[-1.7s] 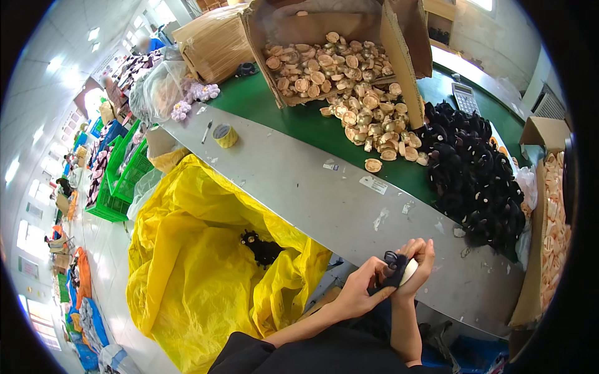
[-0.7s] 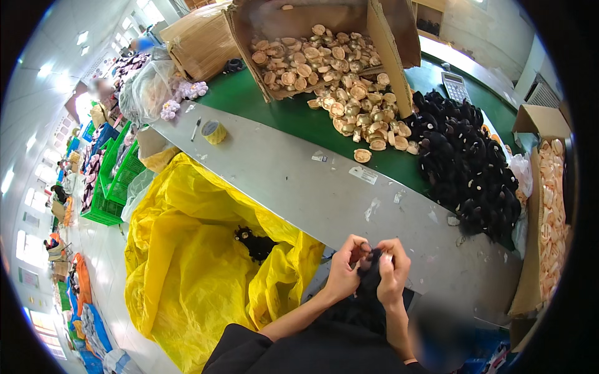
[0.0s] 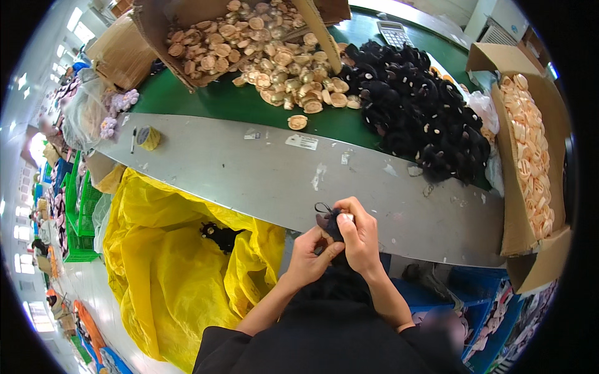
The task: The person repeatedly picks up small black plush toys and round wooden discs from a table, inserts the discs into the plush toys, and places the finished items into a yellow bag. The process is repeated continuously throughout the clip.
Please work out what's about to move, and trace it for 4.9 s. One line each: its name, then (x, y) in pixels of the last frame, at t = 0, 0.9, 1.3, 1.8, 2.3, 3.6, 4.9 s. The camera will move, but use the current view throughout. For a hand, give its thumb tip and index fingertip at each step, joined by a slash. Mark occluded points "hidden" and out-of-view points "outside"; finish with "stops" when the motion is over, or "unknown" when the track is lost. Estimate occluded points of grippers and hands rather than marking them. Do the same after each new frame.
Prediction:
black plush toy: (333, 225) (318, 220) (312, 214) (321, 221) (333, 225) (298, 224) hidden
left hand: (343, 244)/(333, 244) (321, 228)/(323, 216) (296, 215)/(310, 203) (320, 230)/(310, 233) (337, 233)/(328, 234) (305, 220)/(291, 210) (150, 245)/(124, 229)
right hand: (341, 216)/(338, 210) (316, 238)/(329, 209) (320, 228)/(330, 206) (333, 222)/(337, 232) (350, 210)/(341, 208) (315, 240)/(309, 215) (347, 121)/(341, 126)

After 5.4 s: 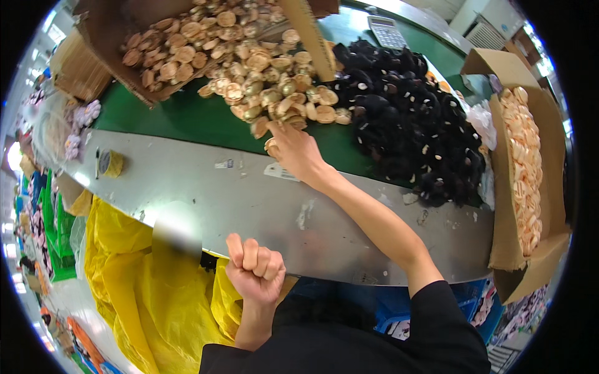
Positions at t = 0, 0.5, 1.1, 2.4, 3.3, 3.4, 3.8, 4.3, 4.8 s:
black plush toy: hidden hidden (375, 130) (322, 257) (329, 268) (325, 265) (311, 266) (338, 262) (319, 260)
golden-tan domed round disc: (272, 147) (404, 197) hidden (383, 246) hidden hidden hidden hidden (349, 301)
left hand: (244, 250)/(238, 263) (298, 287)/(294, 303) (277, 299)/(277, 310) (313, 253)/(312, 237) (335, 278)/(325, 250) (332, 276)/(323, 250) (307, 251)/(300, 236) (333, 310)/(324, 261) (325, 295)/(313, 248)
right hand: (272, 147)/(271, 124) (397, 188)/(394, 175) (364, 147)/(367, 145) (359, 246)/(361, 230) (337, 270)/(337, 262) (333, 269)/(337, 263) (318, 281)/(329, 276) (335, 269)/(337, 261) (330, 302)/(331, 287)

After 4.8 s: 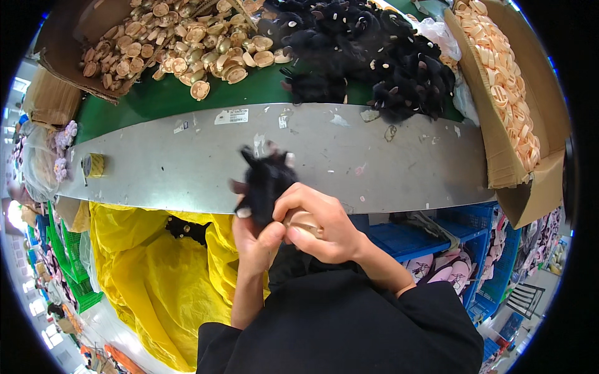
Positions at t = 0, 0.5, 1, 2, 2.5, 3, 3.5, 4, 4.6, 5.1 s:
black plush toy: (266, 186) (251, 210) (263, 206) (267, 218) (270, 224) (267, 227) (267, 218) (270, 211) (265, 206) (256, 204)
golden-tan domed round disc: (304, 225) (309, 217) (322, 212) (329, 215) (317, 213) (317, 220) (301, 209) (288, 212) (299, 209) (289, 205)
left hand: (276, 221)/(262, 178) (243, 208)/(244, 187) (250, 204)/(252, 189) (258, 213)/(263, 188) (272, 222)/(272, 206) (262, 220)/(264, 200) (275, 222)/(270, 206) (280, 215)/(283, 211) (258, 207)/(266, 204) (257, 205)/(256, 196)
right hand: (289, 232)/(284, 212) (292, 222)/(293, 200) (307, 211)/(303, 185) (308, 213)/(311, 186) (298, 214)/(296, 199) (304, 223)/(297, 206) (283, 203)/(295, 188) (274, 228)/(270, 194) (302, 205)/(291, 195) (289, 215)/(281, 189)

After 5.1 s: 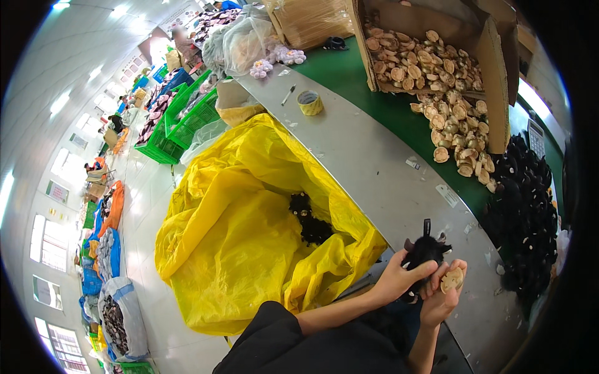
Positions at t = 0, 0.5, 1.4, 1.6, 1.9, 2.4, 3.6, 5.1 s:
black plush toy: (424, 261) (422, 262) (423, 265) (413, 268) (415, 269) (417, 270) (401, 289) (413, 289)
golden-tan domed round disc: (452, 280) (454, 283) (449, 283) (452, 284) (450, 281) (453, 287) (426, 294) (435, 304)
left hand: (430, 262)/(424, 256) (430, 267)/(425, 257) (428, 267)/(425, 265) (422, 267)/(423, 262) (420, 266)/(423, 260) (415, 270)/(423, 254) (404, 283)/(408, 271) (417, 291)/(421, 279)
right hand: (456, 284)/(450, 267) (471, 285)/(450, 268) (442, 274)/(448, 266) (446, 275)/(447, 264) (451, 276)/(441, 267) (456, 283)/(445, 271) (414, 284)/(419, 280) (430, 296)/(437, 290)

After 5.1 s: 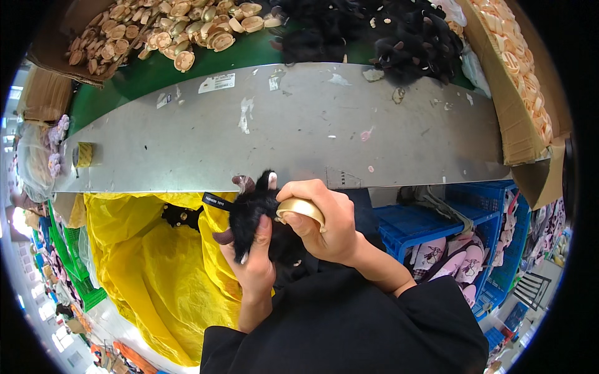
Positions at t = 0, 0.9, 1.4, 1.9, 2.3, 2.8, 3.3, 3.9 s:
black plush toy: (259, 220) (257, 199) (261, 203) (272, 211) (279, 210) (284, 205) (262, 198) (262, 199)
golden-tan domed round disc: (300, 212) (278, 198) (283, 203) (283, 185) (280, 177) (291, 176) (283, 202) (281, 196)
left hand: (266, 217)/(259, 199) (278, 206)/(266, 185) (275, 213)/(277, 200) (280, 218)/(292, 214) (292, 228)/(301, 220) (307, 226)/(302, 206) (275, 204)/(279, 194) (268, 200)/(269, 194)
right hand: (280, 214)/(284, 194) (276, 227)/(269, 170) (262, 225)/(271, 183) (267, 200)/(276, 179) (270, 187)/(273, 177) (285, 180)/(283, 171) (274, 220)/(282, 178) (262, 204)/(275, 174)

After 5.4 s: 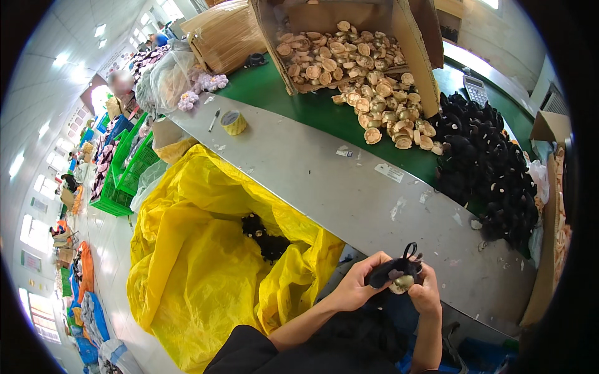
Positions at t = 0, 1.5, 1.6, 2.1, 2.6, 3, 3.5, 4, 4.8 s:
black plush toy: (394, 271) (380, 292) (378, 286) (411, 268) (394, 275) (392, 279) (387, 298) (388, 294) (387, 271)
left hand: (393, 281)/(392, 270) (388, 300)/(371, 288) (385, 298)/(371, 281) (391, 282)/(390, 268) (388, 276)/(377, 278) (392, 276)/(380, 282) (392, 299)/(408, 274) (387, 293)/(393, 274) (386, 275)/(385, 245)
right hand: (410, 289)/(400, 261) (382, 295)/(394, 290) (380, 292)/(394, 285) (406, 273)/(419, 258) (384, 291)/(397, 251) (385, 298)/(382, 260) (397, 280)/(384, 280) (411, 278)/(402, 280) (526, 190)/(539, 186)

